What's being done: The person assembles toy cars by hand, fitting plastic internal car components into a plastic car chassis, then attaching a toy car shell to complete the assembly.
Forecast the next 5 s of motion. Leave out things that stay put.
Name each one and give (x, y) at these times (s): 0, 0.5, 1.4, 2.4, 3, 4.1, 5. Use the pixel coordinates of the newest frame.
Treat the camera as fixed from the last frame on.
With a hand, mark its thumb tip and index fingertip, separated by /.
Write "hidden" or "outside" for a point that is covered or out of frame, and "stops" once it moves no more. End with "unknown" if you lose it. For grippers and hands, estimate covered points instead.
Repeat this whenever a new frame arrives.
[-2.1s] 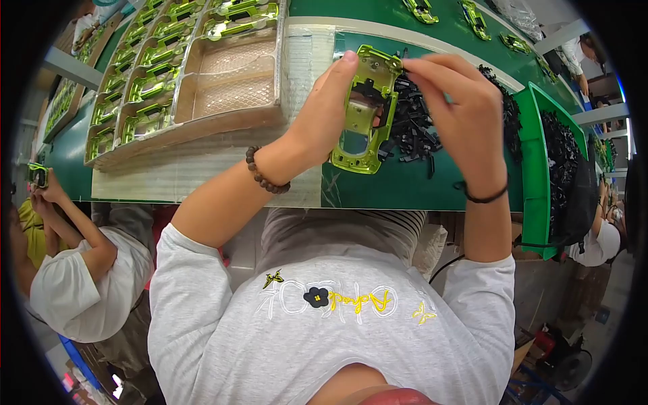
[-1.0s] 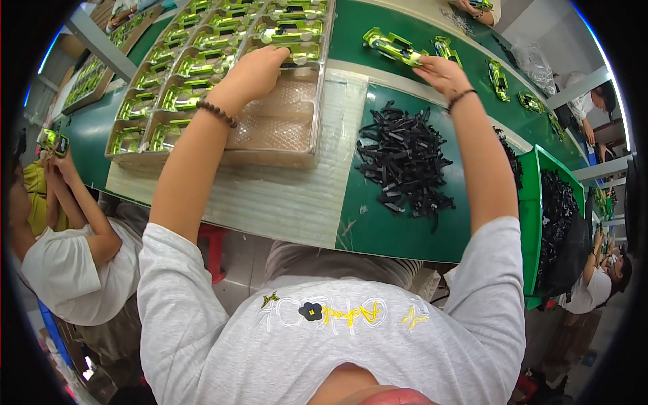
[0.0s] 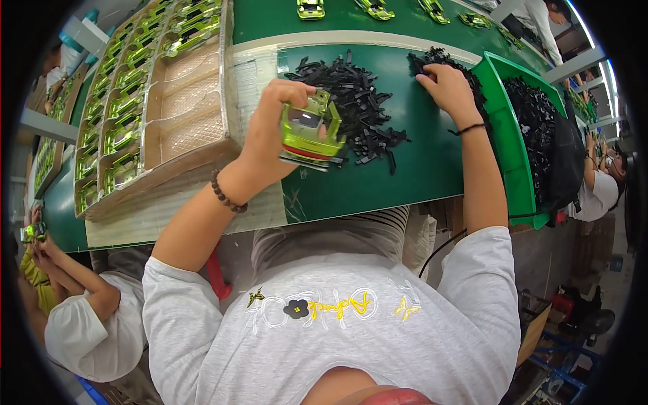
green toy car shell: (312, 127) (313, 118) (282, 101) (272, 105) (275, 113) (292, 119) (283, 121)
small black plastic car component: hidden (419, 71) (283, 127) (282, 82) (292, 91) (293, 98) (290, 99)
left hand: (321, 128)/(303, 107) (306, 127)/(307, 115) (252, 65)/(291, 71) (259, 72)/(292, 71) (279, 87)/(285, 70) (286, 95)/(289, 79) (279, 96)/(289, 80)
right hand: (421, 77)/(427, 69) (428, 86)/(421, 80) (306, 130)/(288, 115) (302, 103)/(282, 87) (298, 91)/(300, 51) (293, 85)/(292, 70) (394, 119)/(384, 107)

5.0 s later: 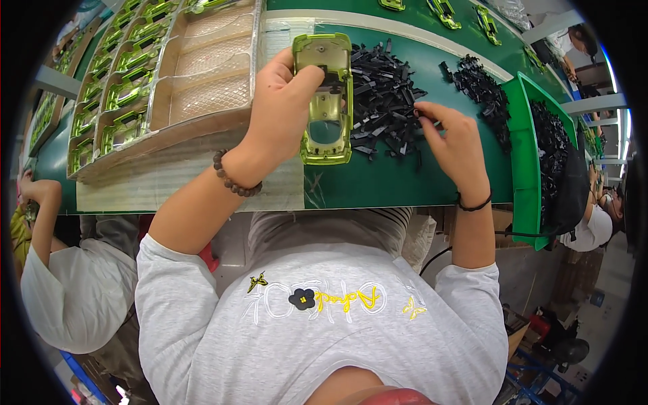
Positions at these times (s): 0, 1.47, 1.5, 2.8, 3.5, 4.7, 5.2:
green toy car shell: (324, 98) outside outside outside stops
green toy car shell: (215, 4) outside outside (350, 72) (339, 76) outside outside
small black plastic car component: hidden hidden hidden (439, 71) (386, 74) (449, 126) (449, 124)
left hand: (320, 71)/(332, 57) (229, 3)/outside (224, 7)/outside (304, 34)/(360, 66) (316, 37)/(364, 57) outside outside
right hand: (426, 119)/(419, 105) outside outside (441, 75)/(445, 67) (403, 86)/(400, 74) (456, 135)/(456, 127) (456, 132)/(455, 125)

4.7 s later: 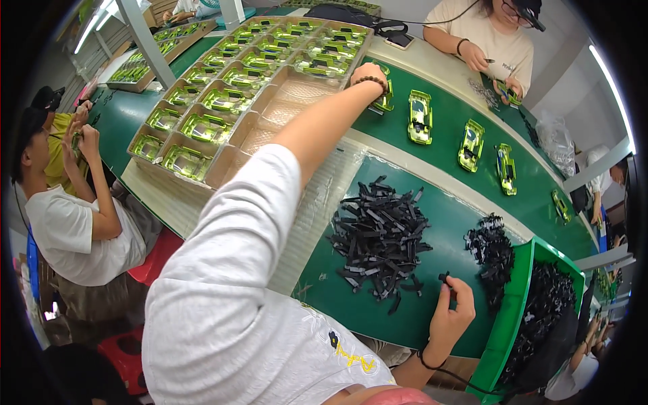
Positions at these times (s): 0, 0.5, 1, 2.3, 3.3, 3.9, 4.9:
green toy car shell: (383, 91) (366, 90) (397, 100) stops
green toy car shell: (322, 66) (322, 66) (322, 66) (329, 68) (335, 53) (338, 49) (328, 62)
left hand: (377, 76)/(371, 78) (386, 85)/(378, 85) (355, 91)/(348, 74) (316, 64)/(326, 60) (334, 60)/(337, 57) (334, 59)/(338, 55) (336, 67)/(339, 62)

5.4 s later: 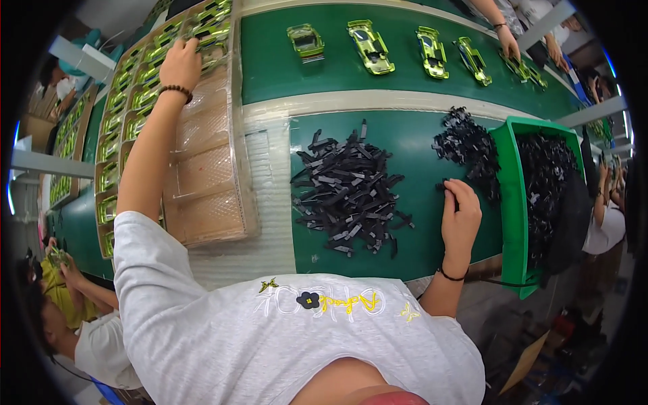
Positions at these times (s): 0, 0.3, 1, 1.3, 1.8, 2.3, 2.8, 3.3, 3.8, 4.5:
green toy car shell: (306, 42) (306, 42) (306, 32) (271, 95) (328, 199) (325, 200) (328, 201) (326, 202) (325, 199) (335, 186)
black plastic strip: hidden hidden hidden hidden hidden (393, 174) (394, 179) (409, 162) (410, 156) (422, 160)
left hand: (197, 52)/(196, 43) (202, 48)/(200, 43) (301, 29)/(296, 31) (264, 75)/(291, 74) (316, 175)/(338, 171) (315, 175)/(327, 174) (301, 167)/(345, 177) (301, 171)/(343, 179) (304, 170)/(341, 176) (309, 167)/(350, 171)
right hand: (452, 192)/(451, 184) (448, 196)/(447, 187) (450, 195)/(453, 186) (424, 192)/(420, 186) (399, 177)/(394, 161) (398, 185)/(393, 167) (403, 185)/(401, 174) (414, 171)/(411, 158) (411, 165)/(404, 150) (427, 163)/(424, 154)

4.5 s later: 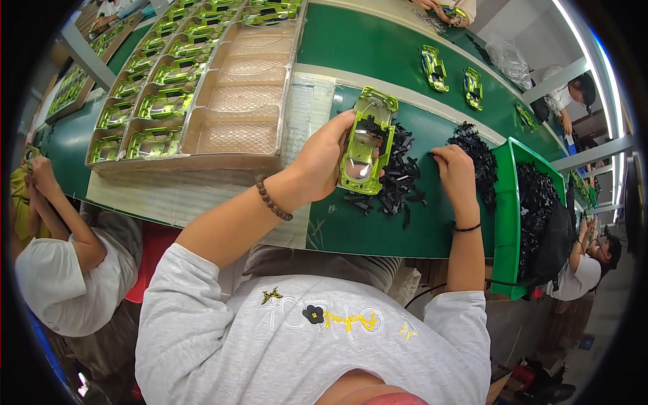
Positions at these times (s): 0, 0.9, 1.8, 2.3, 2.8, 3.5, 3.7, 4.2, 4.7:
green toy car shell: (368, 140) (381, 173) (403, 43) stops
green toy car shell: (269, 15) (269, 15) (265, 7) (329, 31) (338, 127) (348, 140) (350, 148) (376, 22) (360, 28)
black plastic strip: (432, 153) (401, 124) hidden hidden hidden hidden hidden hidden hidden
black plastic strip: hidden hidden hidden (388, 111) (390, 101) (362, 83) (379, 89) hidden hidden
left hand: (354, 112)/(384, 129) (387, 139)/(394, 152) (263, 14)/(252, 22) (318, 36)/(325, 33) (327, 101)/(360, 108) (334, 113)/(354, 102) (337, 118)/(362, 111) (285, 19)/(284, 19) outside/(275, 11)
right hand: (436, 157)/(435, 148) (412, 134)/(396, 115) (403, 81)/(405, 81) (389, 111)/(398, 109) (400, 110)/(403, 103) (376, 92)/(373, 84) (385, 101)/(377, 90) (396, 39)/(395, 40) (362, 41)/(365, 46)

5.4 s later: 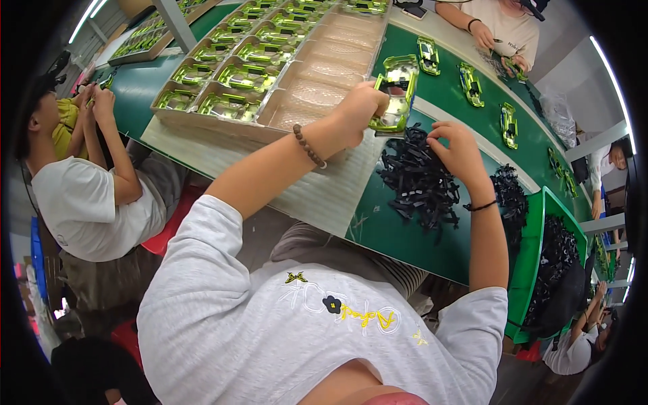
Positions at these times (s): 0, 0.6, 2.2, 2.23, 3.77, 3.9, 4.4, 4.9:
green toy car shell: (395, 94) (400, 145) (404, 170) (404, 168) (416, 52) stops
green toy car shell: (364, 6) hidden hidden hidden hidden hidden (388, 105) (416, 147)
black plastic strip: (425, 139) (441, 135) (429, 129) (429, 127) hidden hidden hidden hidden
black plastic strip: hidden hidden hidden hidden hidden hidden (436, 144) (447, 108)
left hand: (385, 108)/(393, 88) (398, 128)/(408, 130) (411, 145)/(417, 145) (411, 145)/(416, 145) outside outside (389, 90)/(407, 95) (419, 127)/(425, 118)
right hand: (433, 141)/(434, 137) (444, 138)/(439, 127) (436, 141)/(432, 126) (436, 141)/(432, 129) (479, 163)/(477, 157) (460, 158)/(458, 150) (445, 150)/(438, 140) (459, 121)/(456, 111)

